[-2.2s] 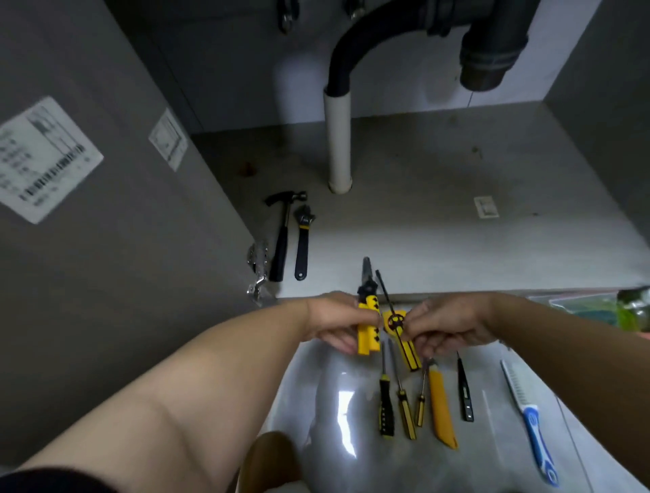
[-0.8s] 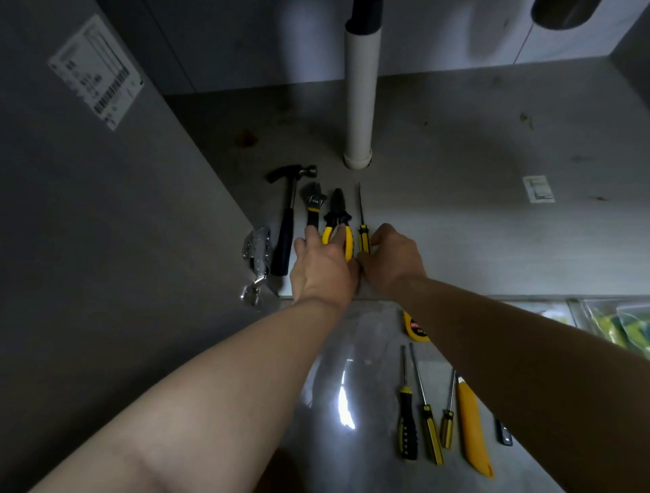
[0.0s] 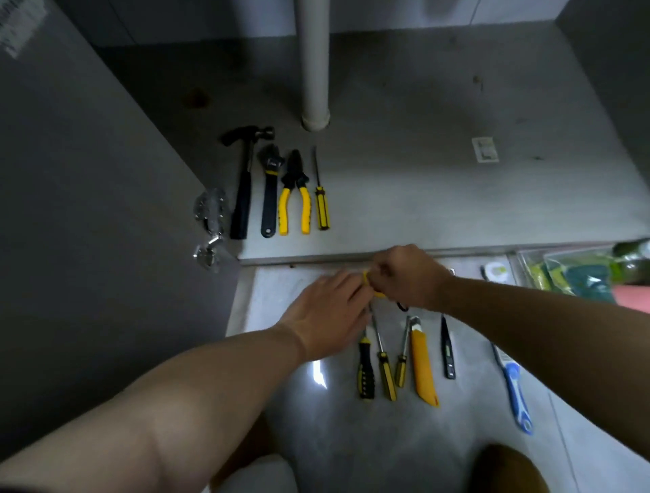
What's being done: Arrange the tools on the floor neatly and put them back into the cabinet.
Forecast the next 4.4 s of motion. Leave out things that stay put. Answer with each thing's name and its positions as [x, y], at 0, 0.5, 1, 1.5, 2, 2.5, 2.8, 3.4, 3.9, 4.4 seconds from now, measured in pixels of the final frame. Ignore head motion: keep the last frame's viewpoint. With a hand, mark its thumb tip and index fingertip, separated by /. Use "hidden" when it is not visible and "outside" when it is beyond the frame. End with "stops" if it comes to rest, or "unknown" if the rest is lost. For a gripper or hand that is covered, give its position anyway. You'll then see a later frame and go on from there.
yellow and black striped screwdriver: [320, 191] [320, 191] [320, 191] [320, 191] [320, 191] [320, 191] [320, 191] [320, 187] [344, 188] [337, 188]
screwdriver with thick black grip: [365, 361] [367, 354] [375, 343] [355, 174] [344, 182] [337, 191] [340, 188] [295, 163] [322, 190] [322, 189]
yellow and black striped screwdriver: [383, 358] [382, 357] [410, 327] [388, 198] [370, 194] [359, 189] [357, 189] [357, 180] stops
left hand: [367, 309]/[362, 297] [376, 370]/[364, 371] [379, 366]/[376, 353] [364, 198]/[348, 200] [356, 215]/[346, 190] [340, 224]/[346, 198] [350, 222]/[351, 201] [313, 195]/[306, 168] [331, 221]/[329, 198] [326, 224]/[325, 195]
right hand: [376, 272]/[385, 285] [386, 365]/[389, 365] [411, 333]/[412, 333] [385, 202]/[397, 211] [362, 219]/[379, 198] [362, 219]/[364, 195] [367, 220]/[370, 192] [321, 218]/[317, 197] [348, 222]/[347, 194] [338, 223]/[340, 201]

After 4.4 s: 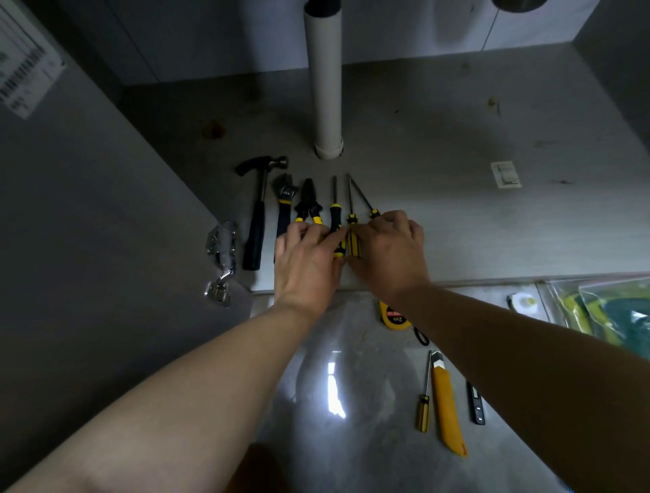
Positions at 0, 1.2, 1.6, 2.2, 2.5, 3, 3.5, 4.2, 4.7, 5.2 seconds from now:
yellow and black striped screwdriver: [352, 219] [352, 219] [352, 219] [354, 218] [366, 208] stops
small yellow screwdriver: [425, 396] [425, 396] [425, 396] [425, 396] [425, 396] [424, 400] [413, 387] [397, 221] [397, 225] [391, 224]
yellow utility knife: [447, 404] [447, 404] [447, 404] [447, 404] [447, 404] [451, 407] [472, 389] [445, 220] [428, 204] [428, 204]
left hand: [341, 255]/[340, 225] [345, 253]/[340, 221] [355, 262]/[349, 219] [351, 254]/[359, 222] [363, 259]/[366, 240] [414, 426]/[431, 403] [407, 414]/[419, 388] [410, 245]/[407, 221] [381, 257]/[382, 221] [376, 254]/[376, 222]
right hand: [354, 254]/[355, 232] [378, 248]/[373, 225] [378, 248]/[372, 224] [378, 247]/[371, 223] [389, 258]/[387, 244] [441, 406]/[462, 413] [458, 390]/[467, 393] [433, 224]/[448, 231] [407, 241]/[410, 217] [394, 247]/[397, 229]

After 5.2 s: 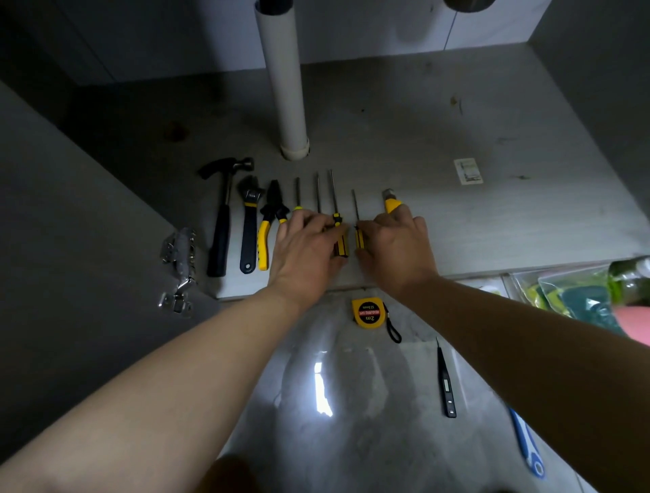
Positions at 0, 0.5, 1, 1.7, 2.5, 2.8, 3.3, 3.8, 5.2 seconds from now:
yellow utility knife: [393, 204] [395, 221] [379, 218] [378, 206] [376, 219] stops
yellow tape measure: [369, 312] [369, 312] [369, 312] [369, 312] [369, 312] [369, 312] [367, 323] [392, 279] [363, 161]
black voltage tester pen: [445, 380] [445, 380] [445, 380] [445, 380] [445, 380] [445, 380] [433, 379] [431, 243] [411, 223]
left hand: [344, 254]/[343, 223] [348, 255]/[349, 218] [355, 249]/[362, 215] [346, 251]/[343, 218] [351, 254]/[348, 235] [370, 350]/[392, 332] [350, 346]/[376, 320] [399, 304]/[404, 264] [351, 222]/[346, 203]
right hand: [361, 247]/[364, 228] [390, 240]/[405, 212] [374, 241]/[385, 207] [365, 244]/[360, 235] [386, 241]/[391, 219] [414, 304]/[435, 314] [433, 386]/[446, 392] [422, 258]/[420, 266] [414, 245]/[415, 235]

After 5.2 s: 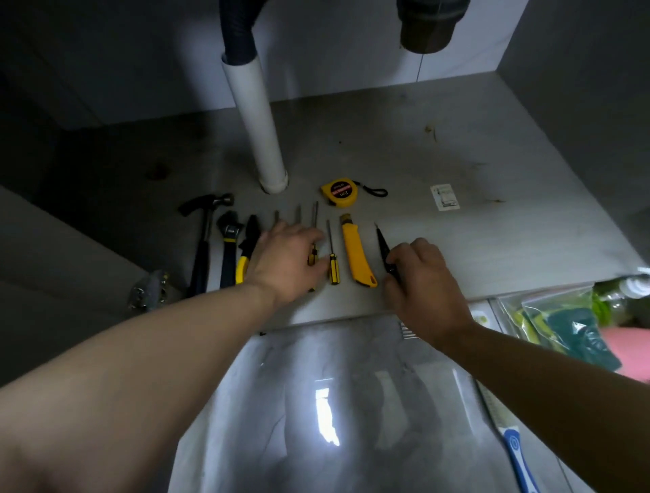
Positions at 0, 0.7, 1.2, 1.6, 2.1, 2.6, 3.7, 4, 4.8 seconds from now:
hex key set in orange holder: [408, 331] [417, 329] [402, 335] [404, 201] stops
blue and white brush: [511, 437] [511, 437] [511, 437] [511, 437] [511, 437] [526, 428] [405, 247] [401, 244] [400, 241]
left hand: [328, 255]/[324, 235] [324, 262]/[326, 239] [328, 256]/[329, 235] [338, 244]/[340, 223] [370, 256]/[376, 244] [461, 410]/[472, 410] [392, 276]/[399, 244] [383, 277]/[389, 241] [446, 365]/[455, 361]
right hand: [392, 276]/[392, 265] [434, 362]/[416, 315] [405, 356]/[401, 332] [411, 210]/[414, 201] [448, 244]/[437, 234] [512, 441]/[534, 407] [399, 267]/[415, 225] [395, 263]/[413, 223] [485, 344]/[484, 329]

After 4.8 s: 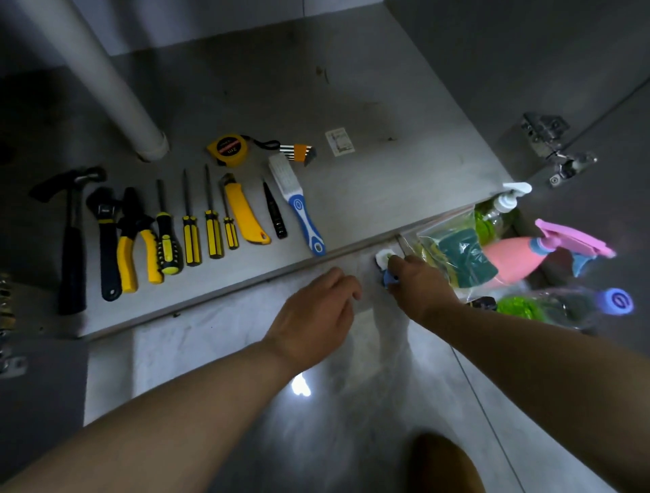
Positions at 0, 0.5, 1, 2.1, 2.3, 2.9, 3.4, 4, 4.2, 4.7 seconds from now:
small blue plastic fitting: [390, 276] [348, 305] [337, 269] [307, 213] [319, 211] hidden hidden [336, 209] stops
small white plastic fitting: [385, 258] [385, 258] [376, 278] [322, 169] stops
black nozzle attachment: [483, 303] [483, 303] [483, 303] [483, 303] [483, 303] [483, 303] [483, 303] [485, 304] [480, 305] [526, 265]
roll of tape with yellow label: [491, 331] [491, 331] [491, 331] [491, 331] [491, 331] [491, 331] [491, 331] [481, 332] [482, 347] [520, 317]
left hand: [348, 304]/[357, 299] [362, 317]/[356, 301] [348, 281]/[340, 253] [313, 228]/[303, 199] [314, 229]/[305, 197] [363, 227]/[373, 218] [488, 294]/[481, 278] [465, 323]/[469, 301] [457, 309]/[457, 303] [501, 270]/[489, 273]
right hand: [391, 278]/[391, 264] [369, 283]/[372, 291] [376, 271]/[381, 268] [304, 191]/[308, 197] [334, 196]/[327, 199] [433, 222]/[425, 212] [579, 356]/[571, 363] [500, 356]/[482, 330] [480, 364]/[483, 334] [515, 335]/[522, 300]

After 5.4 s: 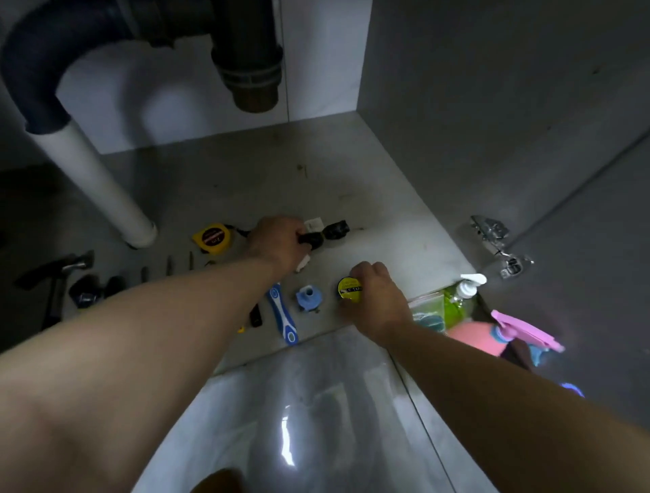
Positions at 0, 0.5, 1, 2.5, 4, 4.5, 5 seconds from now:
black nozzle attachment: [324, 234] [333, 235] [328, 237] [331, 247] [331, 247] [331, 247] hidden
sponges in clear plastic bags: [428, 315] [428, 315] [428, 315] [428, 315] [414, 376] [407, 256] [410, 190]
left hand: [309, 244]/[304, 247] [320, 233]/[320, 232] [327, 250]/[318, 255] [302, 264]/[307, 250] [417, 369]/[394, 366] [426, 268]/[402, 257] [413, 189]/[409, 199]
right hand: [343, 298]/[353, 278] [341, 297]/[346, 271] [341, 300]/[346, 277] [311, 306]/[313, 295] [418, 372]/[407, 365] [432, 261]/[420, 270] [437, 222]/[433, 232]

